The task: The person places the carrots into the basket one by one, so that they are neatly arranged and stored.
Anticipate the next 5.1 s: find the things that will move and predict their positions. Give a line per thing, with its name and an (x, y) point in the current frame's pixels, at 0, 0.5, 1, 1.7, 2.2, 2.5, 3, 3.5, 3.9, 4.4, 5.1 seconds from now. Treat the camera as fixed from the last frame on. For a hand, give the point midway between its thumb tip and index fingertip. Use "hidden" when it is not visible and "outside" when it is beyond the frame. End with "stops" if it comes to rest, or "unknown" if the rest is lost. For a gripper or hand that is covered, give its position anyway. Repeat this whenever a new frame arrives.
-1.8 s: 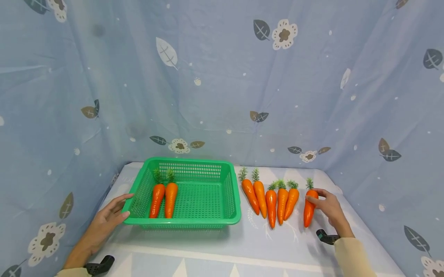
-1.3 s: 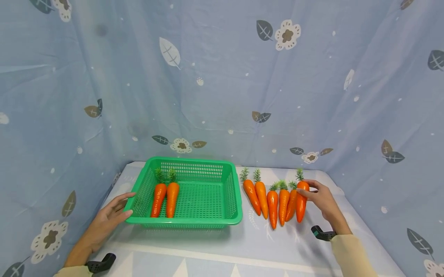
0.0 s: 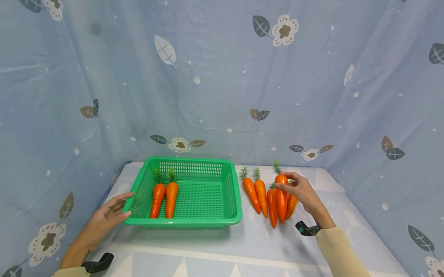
orange carrot with green top: (282, 195) (277, 192) (267, 188) (249, 187) (238, 187) (231, 188) (220, 190) (211, 189) (204, 191) (196, 194) (188, 196)
right hand: (277, 180) (271, 177) (262, 173) (244, 171) (231, 171) (224, 172) (213, 174) (203, 174) (196, 176) (189, 180) (181, 184)

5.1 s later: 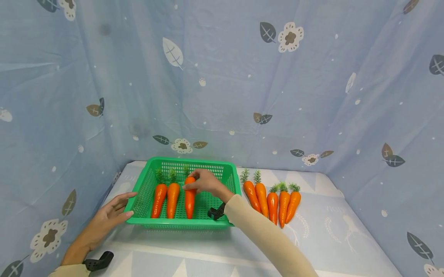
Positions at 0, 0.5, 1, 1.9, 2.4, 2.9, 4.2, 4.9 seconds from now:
right hand: (183, 184) (180, 187) (180, 187) (193, 176) (227, 172) (259, 180) (294, 193) (290, 193)

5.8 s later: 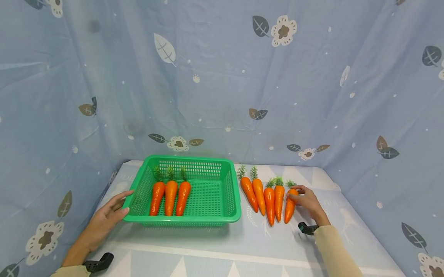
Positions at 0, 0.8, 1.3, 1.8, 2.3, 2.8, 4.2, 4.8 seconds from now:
orange carrot with green top: (291, 204) (296, 206) (293, 196) (289, 194) (281, 192) (273, 190) (245, 184) (227, 186)
right hand: (288, 193) (292, 192) (291, 182) (286, 178) (279, 175) (270, 173) (241, 168) (222, 170)

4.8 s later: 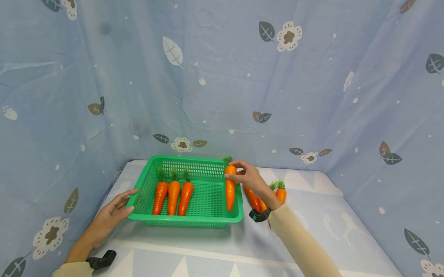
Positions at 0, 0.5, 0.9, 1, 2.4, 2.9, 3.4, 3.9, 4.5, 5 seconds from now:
orange carrot with green top: (230, 187) (217, 188) (207, 191) (206, 192) (199, 199) stops
orange carrot with green top: (281, 196) (281, 196) (281, 196) (281, 196) (281, 196) (281, 196) (281, 196) (281, 196) (281, 196) (285, 205)
right hand: (225, 171) (211, 174) (201, 177) (199, 179) (193, 187) (212, 175) (241, 175) (264, 182) (278, 190) (277, 191)

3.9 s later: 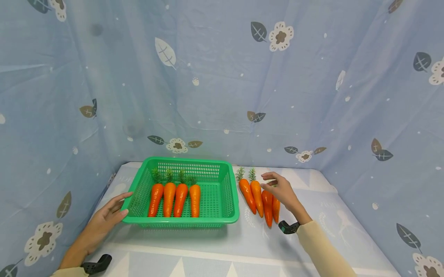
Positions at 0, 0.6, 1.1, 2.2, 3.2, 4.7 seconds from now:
orange carrot with green top: (276, 207) (276, 207) (277, 203) (282, 205) (281, 190) (253, 183)
right hand: (259, 181) (273, 188) (273, 190) (279, 191) (281, 176) (252, 169)

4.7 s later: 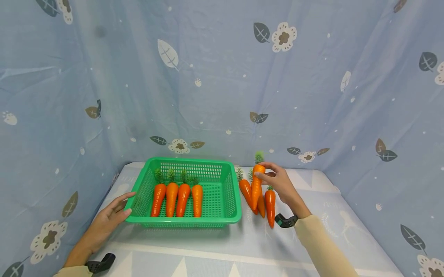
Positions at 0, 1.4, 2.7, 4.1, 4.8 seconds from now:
orange carrot with green top: (257, 185) (230, 187) (210, 194) (207, 199) (208, 200)
right hand: (255, 170) (226, 171) (202, 181) (203, 184) (228, 172)

